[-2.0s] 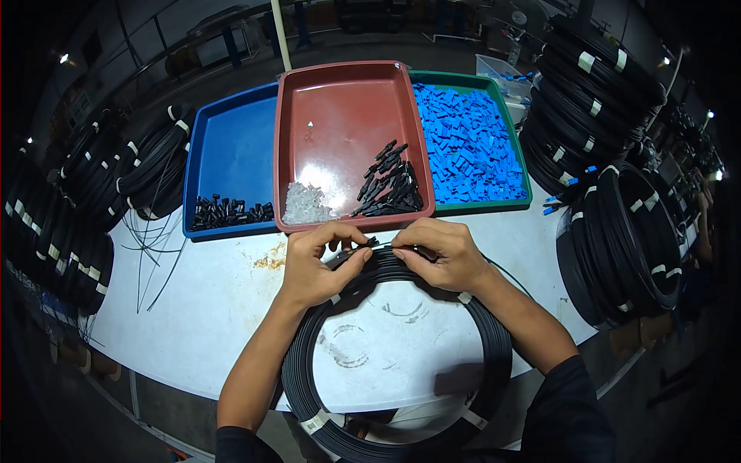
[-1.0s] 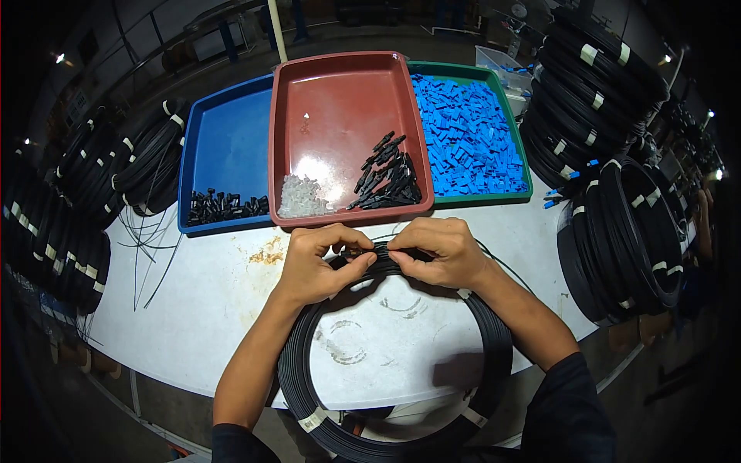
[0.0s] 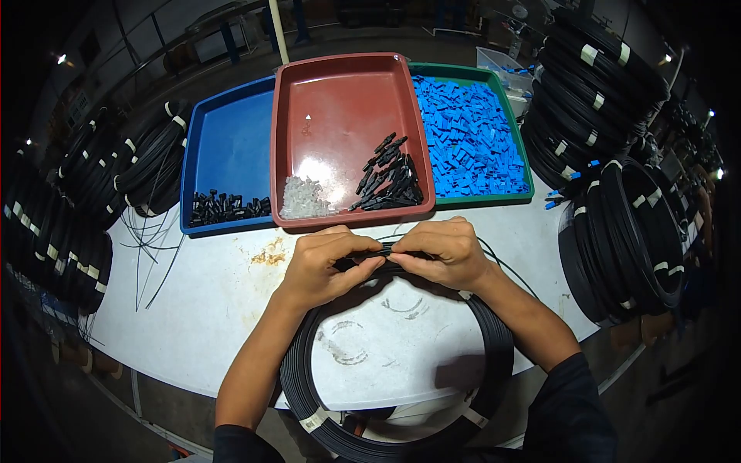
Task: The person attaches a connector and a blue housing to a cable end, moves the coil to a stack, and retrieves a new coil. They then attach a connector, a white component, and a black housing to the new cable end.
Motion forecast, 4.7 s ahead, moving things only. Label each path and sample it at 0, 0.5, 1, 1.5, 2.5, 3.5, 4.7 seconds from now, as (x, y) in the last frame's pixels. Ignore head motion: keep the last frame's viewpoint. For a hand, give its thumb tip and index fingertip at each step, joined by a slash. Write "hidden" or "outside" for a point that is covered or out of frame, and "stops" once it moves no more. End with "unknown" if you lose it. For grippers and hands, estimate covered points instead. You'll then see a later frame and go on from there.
right hand: (395, 257)/(400, 251) (392, 262)/(396, 251) (402, 248)/(405, 236) (396, 253)/(399, 239) (399, 255)/(399, 246) (399, 253)/(402, 240) (400, 259)/(401, 250)

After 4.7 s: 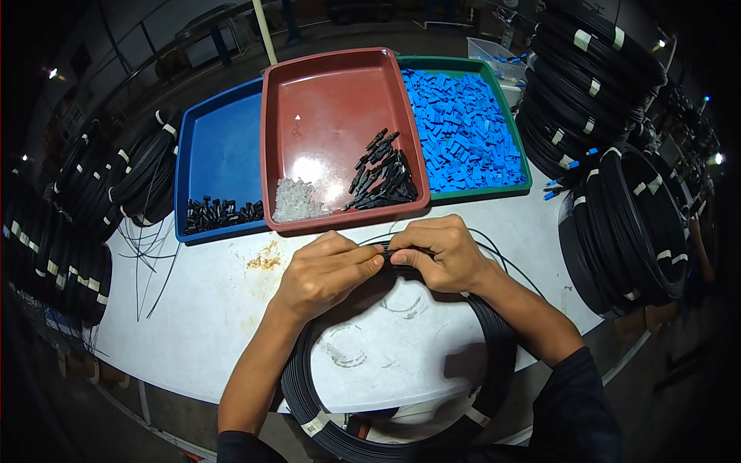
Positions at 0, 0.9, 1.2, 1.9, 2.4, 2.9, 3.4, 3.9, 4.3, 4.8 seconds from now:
black connector: (386, 252) (386, 252) (384, 251) (384, 254) (383, 253) (377, 236) (368, 241) (366, 246) (360, 248) (368, 249)
left hand: (376, 268)/(378, 258) (376, 267)/(378, 258) (375, 266)/(376, 257) (375, 266)/(376, 259) (373, 264)/(374, 258) (360, 247)/(351, 213) (356, 245)/(321, 253) (359, 253)/(318, 276) (356, 253)/(316, 277) (361, 255)/(334, 268)
right hand: (394, 259)/(395, 250) (394, 258)/(394, 246) (392, 259)/(395, 247) (394, 259)/(395, 246) (392, 260)/(396, 247) (407, 236)/(406, 229) (406, 252)/(386, 241) (406, 262)/(379, 248) (405, 262)/(377, 249) (405, 251)/(380, 243)

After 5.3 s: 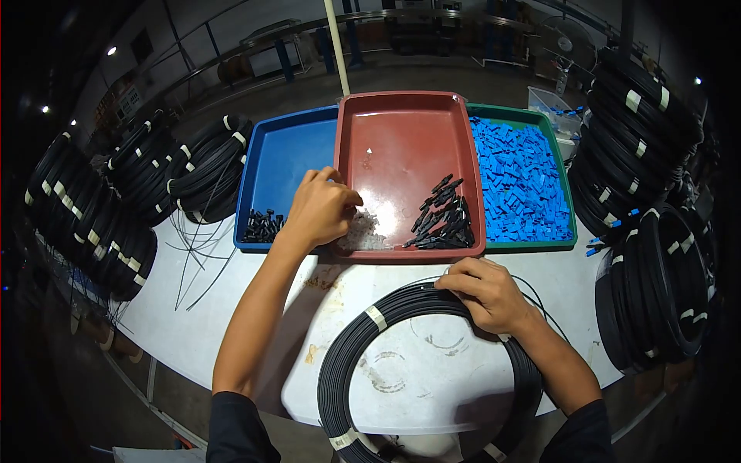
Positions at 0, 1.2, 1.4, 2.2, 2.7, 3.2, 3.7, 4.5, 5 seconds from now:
black connector: (428, 285) (429, 284) (434, 277) (434, 278) (430, 282) (430, 286) (435, 289) (434, 299) (435, 300)
small translucent white component: hidden (384, 235) (407, 259) (418, 282) (421, 284) (423, 288) (422, 291) (424, 300) (424, 302)
left hand: (346, 210)/(357, 203) (382, 240)/(385, 232) (404, 261)/(402, 253) (412, 285)/(410, 273) (415, 291)/(418, 281) (413, 291)/(419, 281) (420, 301)/(421, 278) (414, 294)/(419, 293) (417, 297)/(421, 295)
right hand: (459, 294)/(440, 285) (458, 292)/(441, 283) (462, 288)/(447, 278) (464, 291)/(448, 278) (464, 292)/(446, 281) (462, 295)/(442, 283) (455, 291)/(453, 282) (463, 295)/(454, 293) (463, 295)/(457, 295)

